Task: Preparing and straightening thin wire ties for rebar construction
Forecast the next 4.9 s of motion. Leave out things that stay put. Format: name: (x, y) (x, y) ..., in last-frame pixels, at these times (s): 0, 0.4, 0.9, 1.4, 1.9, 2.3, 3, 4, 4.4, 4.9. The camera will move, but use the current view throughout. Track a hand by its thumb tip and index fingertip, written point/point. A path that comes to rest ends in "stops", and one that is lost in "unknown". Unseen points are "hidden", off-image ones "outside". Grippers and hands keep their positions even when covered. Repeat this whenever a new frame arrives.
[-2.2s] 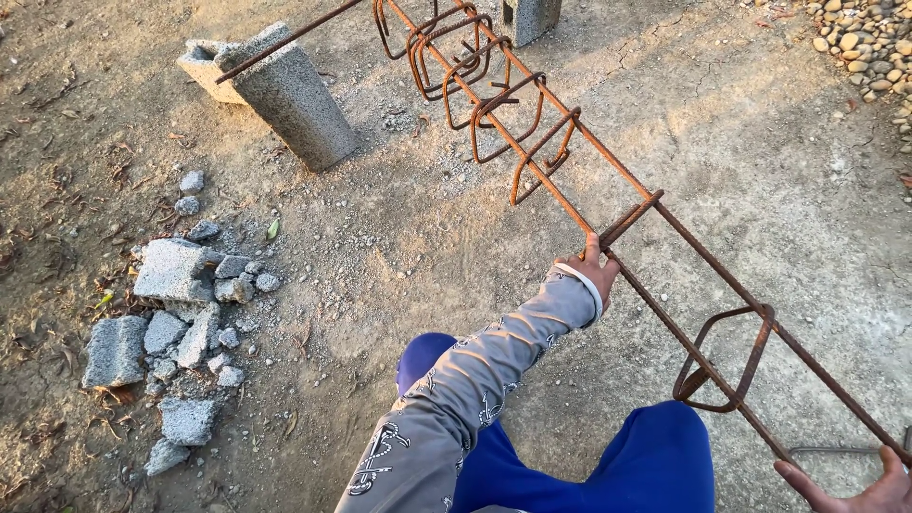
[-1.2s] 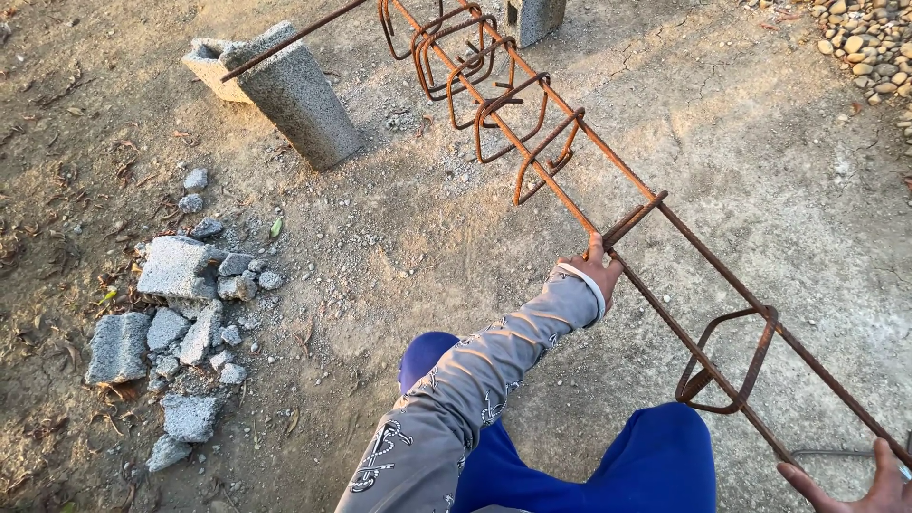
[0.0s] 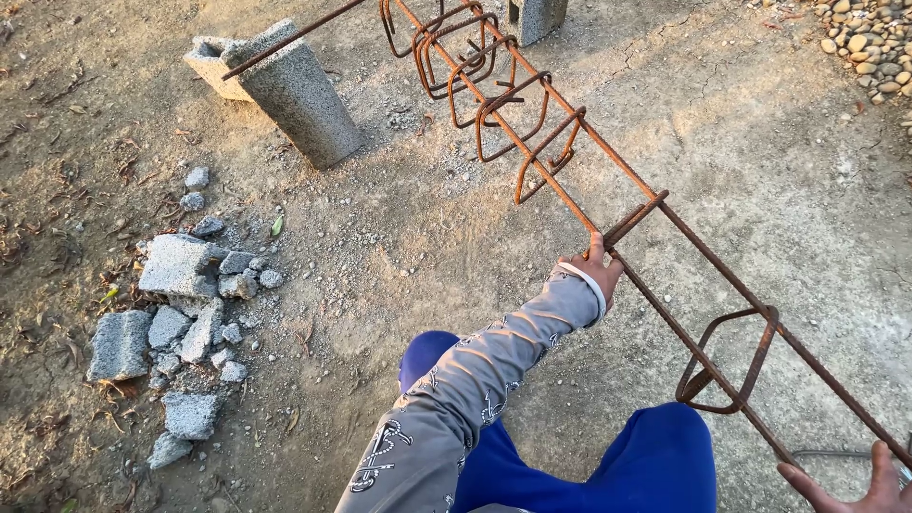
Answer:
right hand: (784, 474)/(873, 446) (786, 472)/(876, 448) (787, 470)/(875, 449) (785, 476)/(876, 447) (787, 473)/(875, 449) (784, 474)/(874, 443) (786, 469)/(877, 448) (785, 485)/(852, 454) (782, 470)/(868, 450) (783, 471)/(872, 449)

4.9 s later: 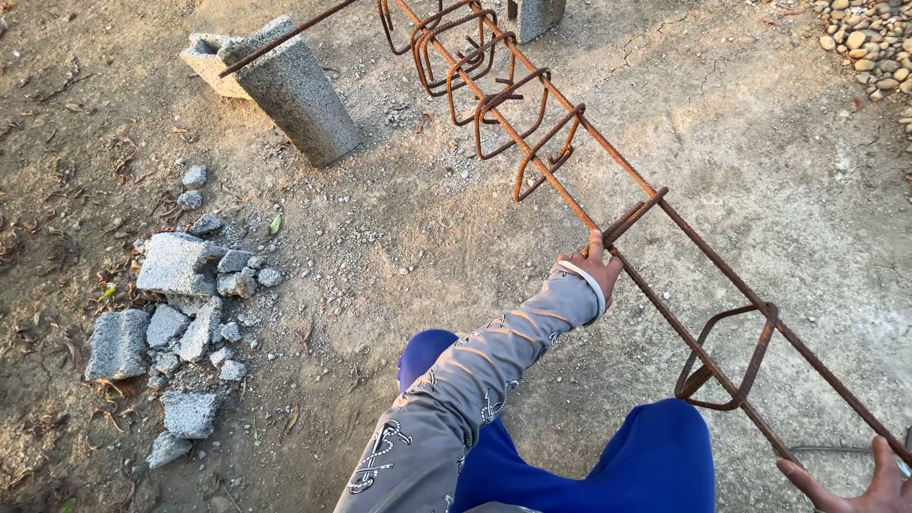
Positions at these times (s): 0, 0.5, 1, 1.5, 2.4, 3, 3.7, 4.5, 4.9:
right hand: (784, 467)/(873, 444) (783, 473)/(871, 442) (783, 475)/(869, 442) (784, 473)/(872, 443) (783, 472)/(871, 444) (786, 470)/(876, 443) (781, 472)/(870, 440) (779, 483)/(854, 440) (778, 482)/(862, 439)

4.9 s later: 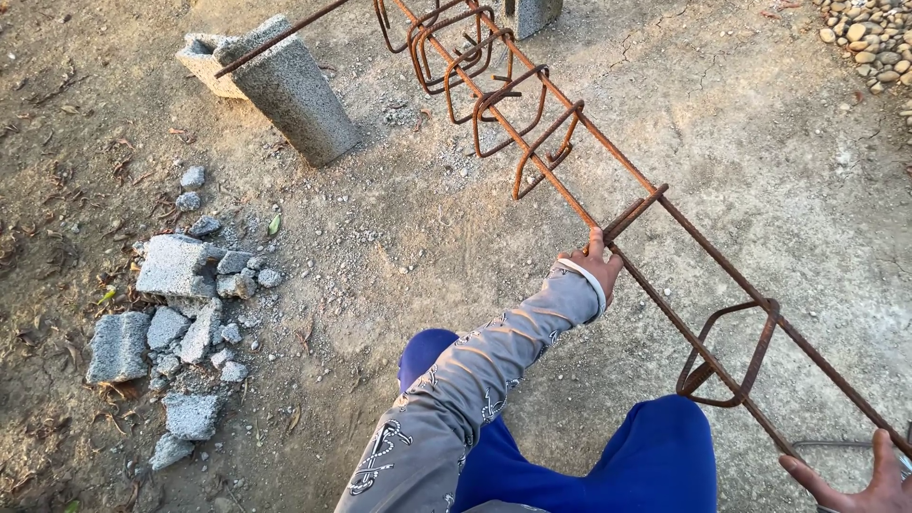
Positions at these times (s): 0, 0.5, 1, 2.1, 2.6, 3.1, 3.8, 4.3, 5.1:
right hand: (781, 476)/(866, 433) (781, 465)/(870, 433) (780, 467)/(870, 431) (777, 482)/(852, 436) outside/(787, 462) outside/(786, 459) (777, 466)/(864, 433) stops

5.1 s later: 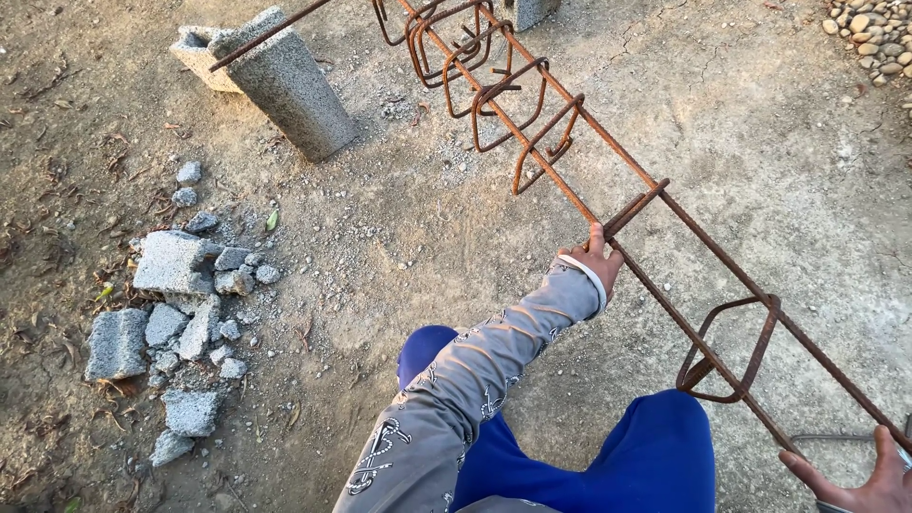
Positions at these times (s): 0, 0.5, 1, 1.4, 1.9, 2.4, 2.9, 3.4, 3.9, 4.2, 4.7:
right hand: (784, 461)/(877, 433) (786, 456)/(876, 428) (783, 459)/(875, 429) outside/(792, 452) outside/(791, 458) outside/(793, 464) outside/(791, 464) (789, 512)/(795, 445) (785, 476)/(856, 430) (785, 464)/(873, 435) (784, 462)/(874, 435)

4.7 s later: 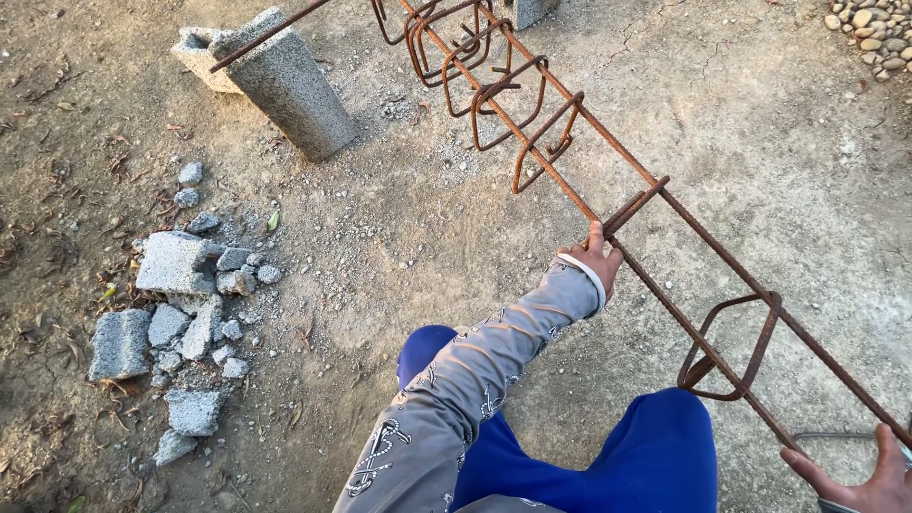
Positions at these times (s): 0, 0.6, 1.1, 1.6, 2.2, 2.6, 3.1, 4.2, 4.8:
rusty square rebar stirrup: (634, 207) (636, 207) (634, 208) (636, 208) (635, 208) (636, 209) (637, 208) (634, 206) (651, 226)
left hand: (601, 276)/(609, 253) (602, 277)/(610, 253) (600, 279)/(609, 254) (603, 278)/(608, 257) (602, 276)/(610, 253) (602, 276)/(609, 256) (603, 277)/(611, 253) (606, 253)/(602, 216) (612, 253)/(616, 252)
right hand: (787, 458)/(877, 430) (785, 458)/(876, 427) (786, 459)/(875, 428) (786, 462)/(876, 430) (785, 466)/(876, 429) (785, 467)/(878, 431) (787, 477)/(858, 433) (811, 442)/(876, 428) (808, 440)/(874, 429)

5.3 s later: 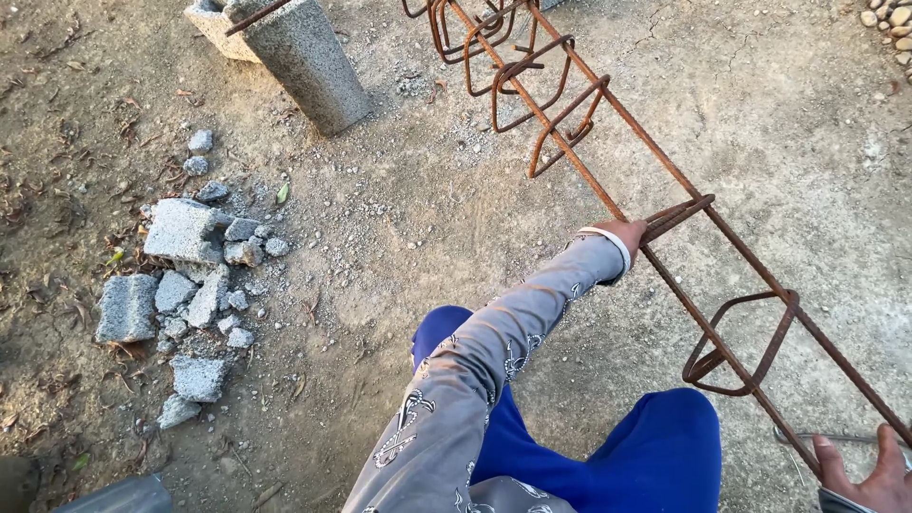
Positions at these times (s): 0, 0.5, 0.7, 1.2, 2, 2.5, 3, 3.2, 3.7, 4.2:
rusty square rebar stirrup: (675, 219) (679, 223) (678, 223) (679, 223) (677, 221) (646, 240) (596, 234) (594, 235) (612, 229) (604, 228)
left hand: (634, 241)/(631, 239) (637, 234)/(629, 247) (628, 249)/(629, 243) (628, 252)/(629, 244) (625, 252)/(629, 241) (628, 249)/(630, 247) (588, 276)/(595, 248) (587, 274)/(592, 243) (609, 274)/(615, 246) (611, 267)/(615, 255)
right hand: (823, 442)/(890, 438) (823, 445)/(893, 441) (826, 447)/(897, 440) (822, 450)/(888, 442) (824, 447)/(888, 441) (827, 463)/(898, 451) outside outside (812, 501)/(817, 499) (759, 453)/(763, 439)

